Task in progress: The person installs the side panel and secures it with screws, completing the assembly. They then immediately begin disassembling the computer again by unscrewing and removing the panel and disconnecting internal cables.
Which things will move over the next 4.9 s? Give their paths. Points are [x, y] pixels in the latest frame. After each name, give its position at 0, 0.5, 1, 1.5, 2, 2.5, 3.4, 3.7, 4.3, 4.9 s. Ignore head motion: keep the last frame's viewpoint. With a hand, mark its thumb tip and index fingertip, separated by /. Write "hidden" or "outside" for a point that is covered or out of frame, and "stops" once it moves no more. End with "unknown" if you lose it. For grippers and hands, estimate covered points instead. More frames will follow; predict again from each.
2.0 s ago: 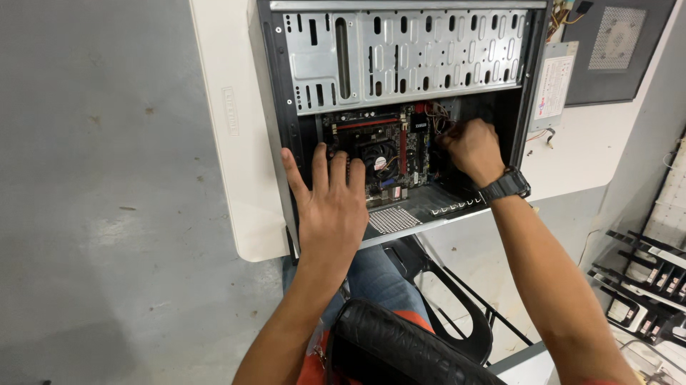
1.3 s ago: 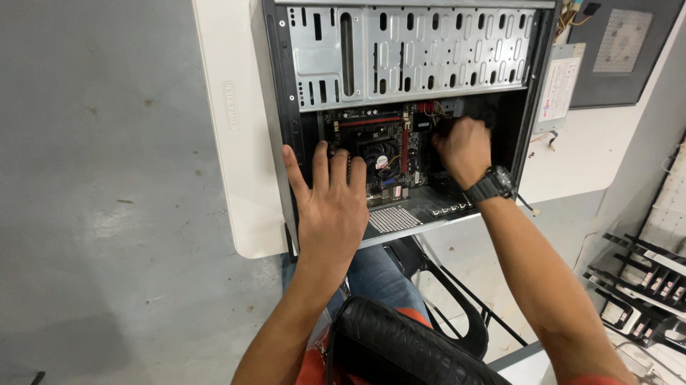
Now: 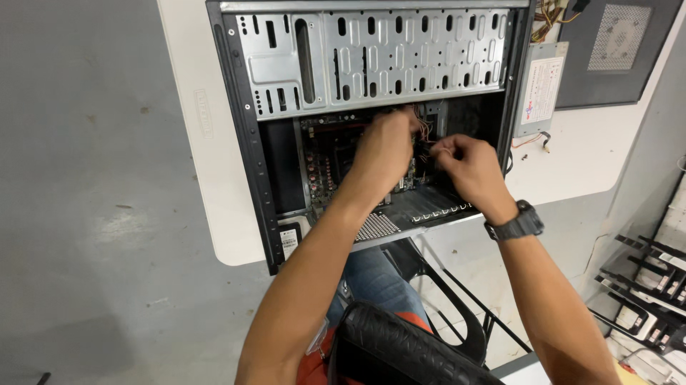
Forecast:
bundle of thin multicolored case wires: [424, 133] [423, 125] [424, 123] [424, 122] [421, 123] [433, 121] [425, 126] stops
left hand: [409, 128]/[418, 132] [375, 112]/[375, 119] [376, 108]/[376, 121] [380, 107]/[380, 124] [391, 122]/[394, 130] [425, 134]/[435, 132] [385, 129]/[394, 119] [410, 125]/[392, 123] [408, 116]/[405, 114] [411, 124]/[404, 120]
right hand: [436, 154]/[433, 152] [429, 145]/[433, 145] [428, 144]/[434, 142] [424, 145]/[445, 138] [421, 149]/[433, 147] [442, 132]/[438, 130] [432, 146]/[428, 146] [429, 146]/[428, 146] [433, 129]/[429, 136] [432, 142]/[430, 141]

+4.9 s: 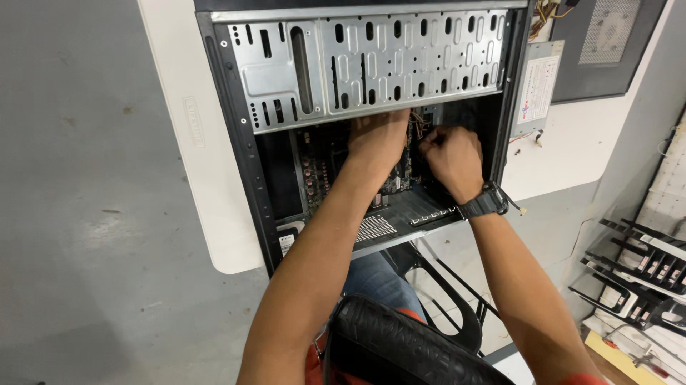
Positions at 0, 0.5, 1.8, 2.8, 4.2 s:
left hand: [407, 126]/[400, 121] [415, 126]/[403, 116] [416, 130]/[416, 135] [391, 117]/[395, 115] [392, 126]/[401, 103]
right hand: [427, 142]/[425, 140] [428, 142]/[427, 144] [425, 145]/[425, 139] [412, 147]/[418, 141] [436, 144]/[429, 148]

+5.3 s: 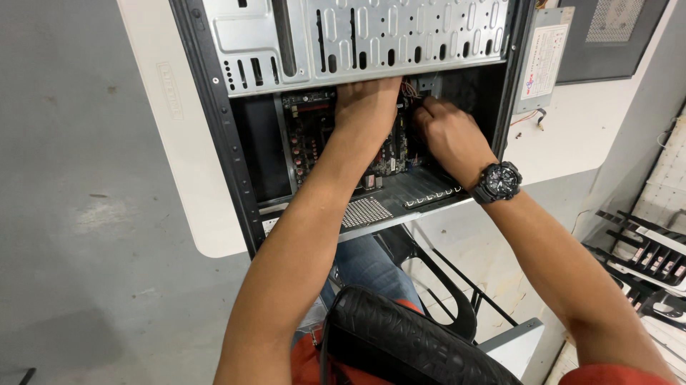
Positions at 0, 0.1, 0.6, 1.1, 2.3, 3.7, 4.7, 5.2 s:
bundle of thin multicolored case wires: [411, 92] [411, 91] [410, 91] [410, 90] [407, 113] stops
left hand: [381, 101]/[400, 71] [380, 105]/[401, 75] [383, 108]/[397, 80] [385, 105]/[398, 73] [402, 121]/[400, 116] [368, 117]/[365, 120] [224, 229]/[206, 190] [215, 224]/[193, 187]
right hand: [422, 121]/[423, 120] [425, 126]/[422, 123] [425, 126]/[418, 121] [422, 122]/[418, 122] [569, 187]/[565, 181] [587, 218]/[581, 209] [397, 149]/[382, 138] [281, 108]/[274, 107]

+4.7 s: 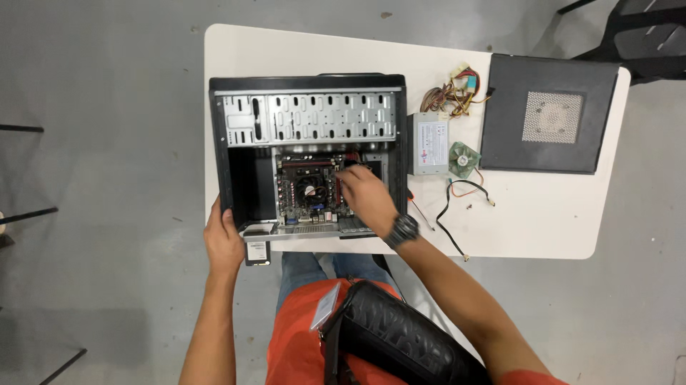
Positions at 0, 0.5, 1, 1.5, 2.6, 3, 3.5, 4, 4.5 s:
bundle of thin multicolored case wires: [362, 166] [362, 166] [362, 166] [362, 166] [362, 166] [362, 166] [363, 155] stops
left hand: [225, 209]/[223, 190] [220, 204]/[216, 186] [233, 202]/[210, 183] [296, 157]/[278, 156] [296, 185]/[300, 169] [246, 187]/[213, 154] stops
right hand: [347, 185]/[335, 176] [291, 161]/[288, 160] [308, 180]/[298, 162] [473, 215]/[473, 205] [452, 202]/[452, 195] [351, 174]/[346, 172] [355, 174]/[351, 176] [354, 177]/[354, 175] [346, 166]/[347, 165]

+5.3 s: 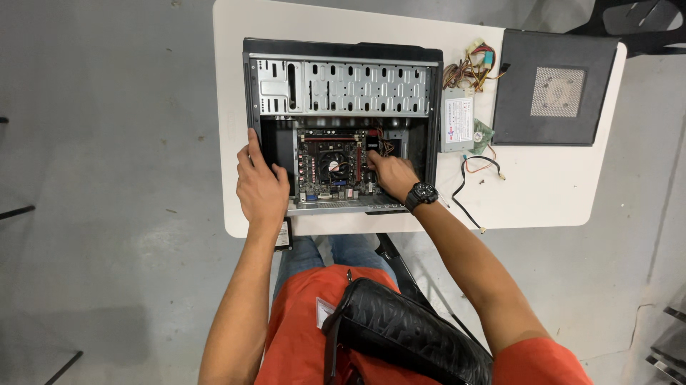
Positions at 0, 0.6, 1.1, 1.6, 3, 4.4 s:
left hand: [274, 168]/[248, 132] [273, 169]/[248, 132] [272, 168]/[248, 132] [272, 170]/[249, 133] [355, 198]/[355, 183] [267, 158]/[259, 122]
right hand: [373, 165]/[373, 166] [367, 165]/[367, 163] [368, 166]/[371, 163] [373, 161]/[374, 158] [370, 195]/[366, 199] [370, 166]/[369, 168]

